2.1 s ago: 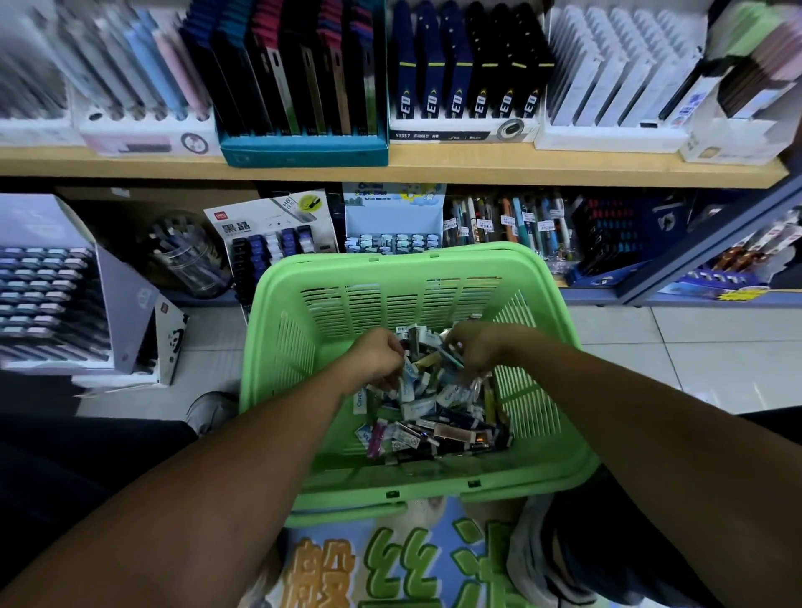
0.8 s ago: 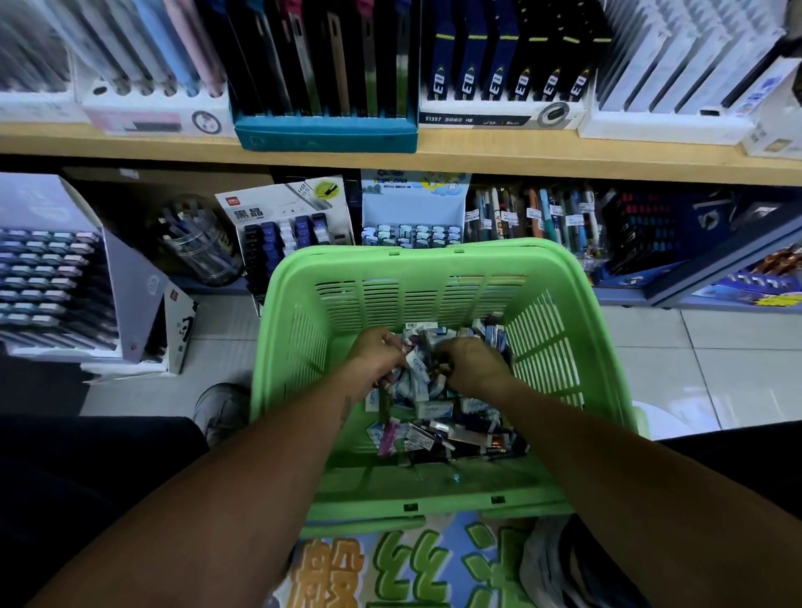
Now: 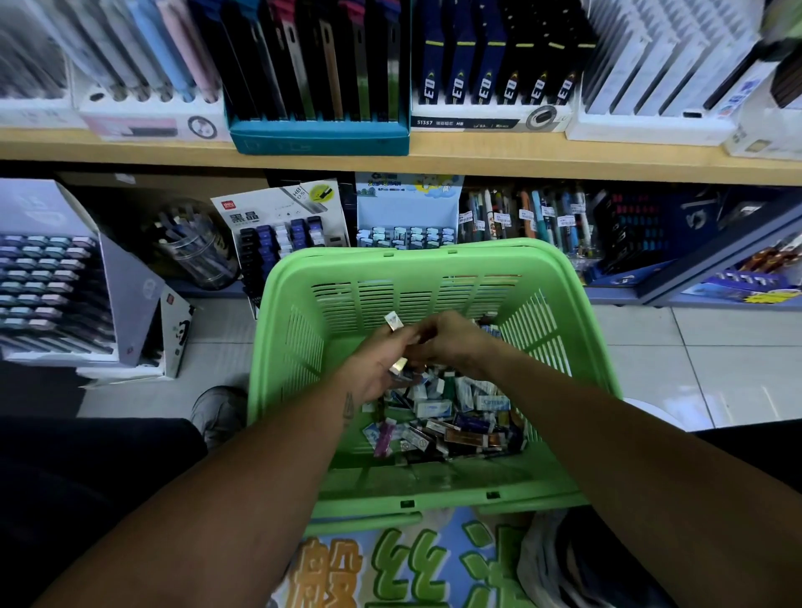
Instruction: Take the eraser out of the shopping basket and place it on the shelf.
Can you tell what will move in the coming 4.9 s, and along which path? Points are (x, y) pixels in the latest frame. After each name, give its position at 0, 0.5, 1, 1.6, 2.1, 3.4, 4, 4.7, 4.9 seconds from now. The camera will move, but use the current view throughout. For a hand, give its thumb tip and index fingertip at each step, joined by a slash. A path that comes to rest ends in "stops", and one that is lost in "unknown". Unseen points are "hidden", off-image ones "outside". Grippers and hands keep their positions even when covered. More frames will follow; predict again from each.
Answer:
pink lead refill case: hidden hidden hidden hidden hidden hidden (434, 317) (558, 113) outside
teal lead refill case: hidden hidden (421, 336) (380, 333) hidden (383, 332) (385, 293) (507, 90) outside
gold lead refill case: (399, 351) (391, 346) (395, 359) hidden hidden hidden (366, 346) (410, 208) outside
left hand: (424, 325)/(425, 338) (409, 371)/(407, 359) (405, 345)/(408, 354) (409, 353)/(404, 354) (400, 384)/(402, 381) (400, 365)/(402, 354) (417, 325)/(418, 312) (572, 150)/(555, 177) outside
right hand: (408, 358)/(406, 351) (464, 382)/(440, 370) (434, 341)/(435, 341) (395, 333)/(388, 309) (398, 352)/(374, 344) (424, 350)/(422, 333) (437, 327)/(431, 310) (612, 126)/(610, 59) outside

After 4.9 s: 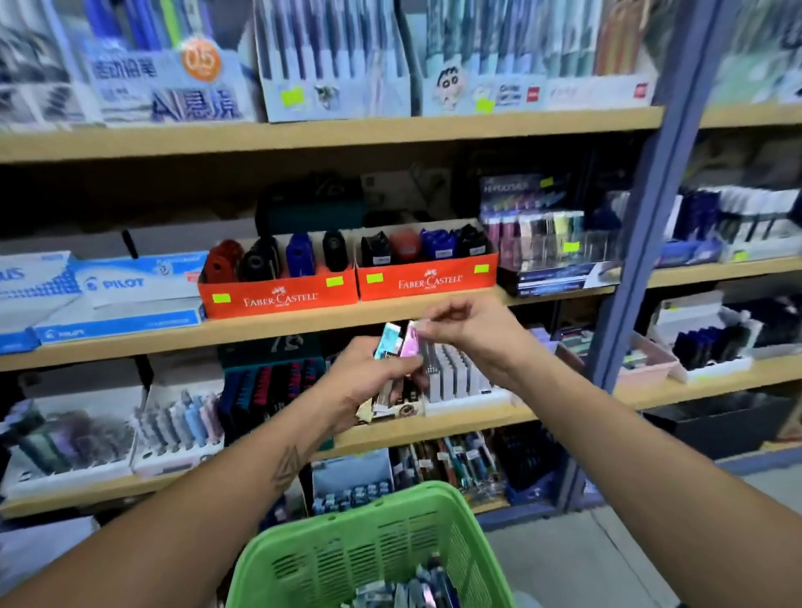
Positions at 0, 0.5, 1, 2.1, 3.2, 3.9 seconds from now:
clear grey lead refill case: hidden (541, 216) (544, 199) (512, 234) (522, 237) hidden
pink lead refill case: (410, 342) (499, 223) (504, 217) (498, 228) (543, 213) hidden
silver lead refill case: hidden (489, 281) (490, 271) (481, 278) (498, 255) (519, 243)
teal lead refill case: (388, 342) (474, 230) (480, 221) (474, 230) (488, 217) (497, 205)
gold lead refill case: (367, 406) (474, 297) (476, 285) (468, 291) (483, 278) (504, 269)
left hand: (422, 355)/(424, 362) (508, 244)/(513, 246) (512, 237)/(512, 242) (506, 244)/(504, 254) (517, 204)/(510, 235) (520, 188)/(524, 214)
right hand: (422, 328)/(426, 321) (530, 211)/(533, 215) (554, 222)/(552, 201) (514, 228)/(506, 214) (543, 204)/(549, 194) (518, 229)/(527, 233)

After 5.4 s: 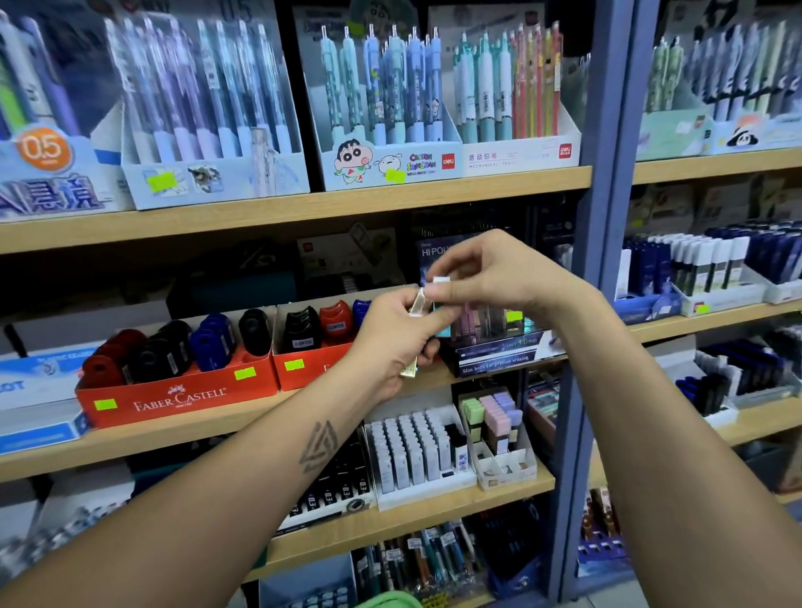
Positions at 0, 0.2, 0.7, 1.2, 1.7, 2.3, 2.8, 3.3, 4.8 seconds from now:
teal lead refill case: (439, 291) (482, 262) (483, 306) hidden hidden (486, 305) stops
copper lead refill case: (417, 305) (431, 288) (444, 314) (467, 308) (479, 285) (509, 259) (498, 301) hidden hidden
gold lead refill case: (410, 364) (425, 342) (424, 354) (441, 356) (437, 351) (453, 349) (452, 347) (459, 337) (511, 302)
left hand: (460, 304)/(449, 309) (452, 277)/(453, 297) (445, 294)/(455, 301) (463, 278)/(480, 312) (468, 289)/(478, 320) (474, 294)/(490, 320) (455, 290)/(480, 319) (442, 266)/(473, 297) (471, 296)/(477, 276)
right hand: (431, 289)/(436, 283) (481, 253)/(479, 238) (484, 295)/(481, 286) (474, 291)/(469, 284) (494, 279)/(486, 267) (522, 245)/(515, 236) (502, 281)/(496, 280) (462, 339)/(466, 312) (515, 273)/(508, 265)

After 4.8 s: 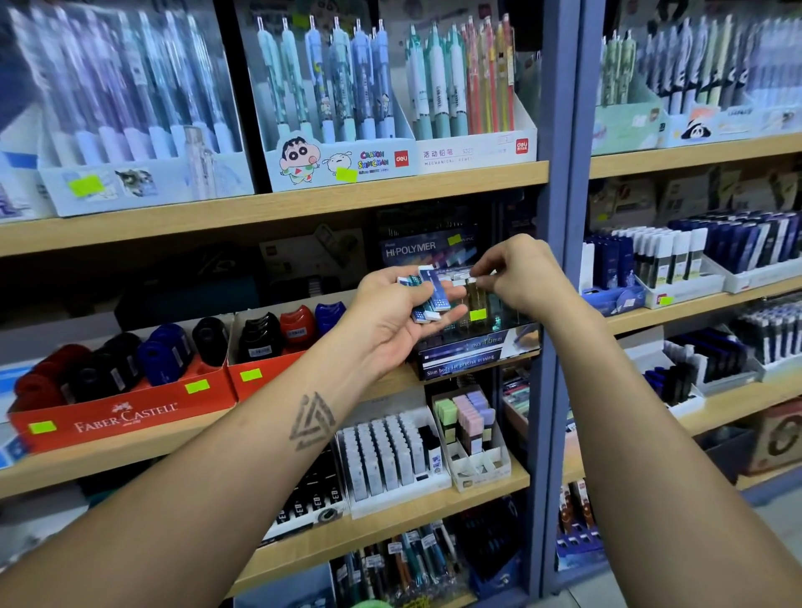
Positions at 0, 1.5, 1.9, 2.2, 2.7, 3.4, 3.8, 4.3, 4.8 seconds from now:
blue lead refill case: (435, 291) (496, 304) (496, 304) (496, 304) (496, 304) (496, 304) (496, 304) hidden hidden
teal lead refill case: (420, 301) (456, 288) (490, 246) (475, 262) (449, 276) hidden hidden hidden hidden
blue lead refill case: (417, 310) (433, 288) (377, 260) (382, 269) (409, 284) (495, 267) (500, 273) (494, 294) hidden
left hand: (431, 297)/(437, 276) (454, 301)/(465, 287) (396, 266)/(406, 256) (396, 279)/(408, 268) (423, 290)/(437, 282) (457, 292)/(444, 274) (429, 294)/(420, 276) (411, 297)/(408, 279) (293, 458)/(308, 454)
right hand: (478, 271)/(472, 263) (469, 246)/(464, 248) (489, 240)/(481, 230) (480, 259)/(472, 254) (456, 286)/(434, 273) (504, 245)/(501, 236) (505, 251)/(495, 249) (494, 276)/(487, 265) (310, 425)/(302, 426)

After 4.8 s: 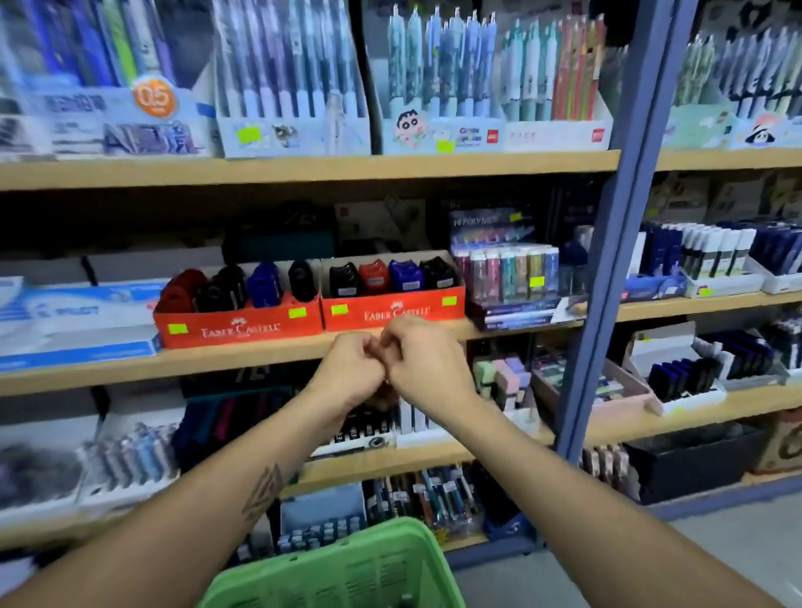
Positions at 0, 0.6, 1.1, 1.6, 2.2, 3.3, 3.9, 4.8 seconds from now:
left hand: (373, 384)/(386, 383) outside outside outside outside outside outside outside
right hand: (390, 359)/(382, 360) outside outside outside outside outside outside outside

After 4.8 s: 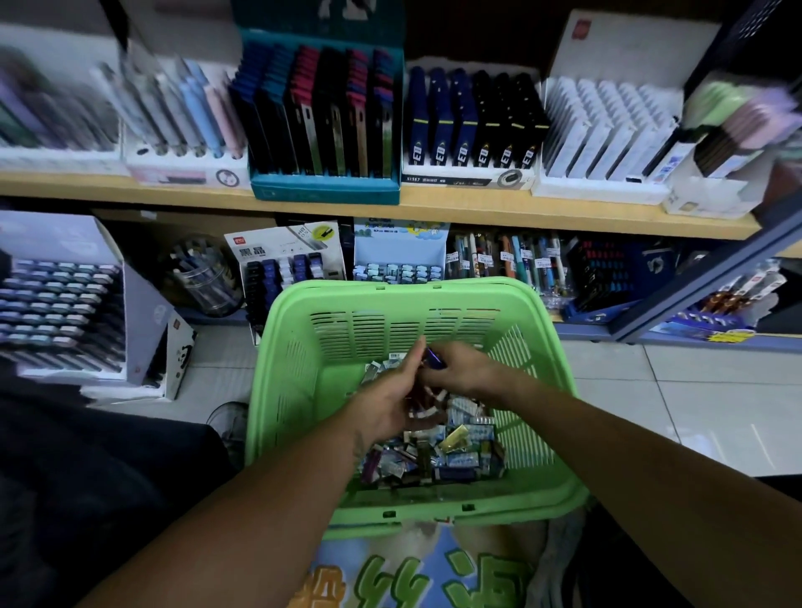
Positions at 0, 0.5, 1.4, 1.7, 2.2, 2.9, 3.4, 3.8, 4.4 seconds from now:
purple lead refill case: (432, 359) (457, 306) outside outside outside hidden hidden outside outside
purple lead refill case: hidden (442, 343) (786, 35) outside outside outside outside outside outside
bunch of teal and copper refill cases: hidden (426, 297) outside outside outside outside outside outside outside
left hand: (428, 339)/(441, 380) (464, 282)/(468, 302) outside outside outside outside outside outside outside
right hand: (414, 377)/(417, 371) (464, 336)/(445, 295) outside outside outside outside outside outside outside

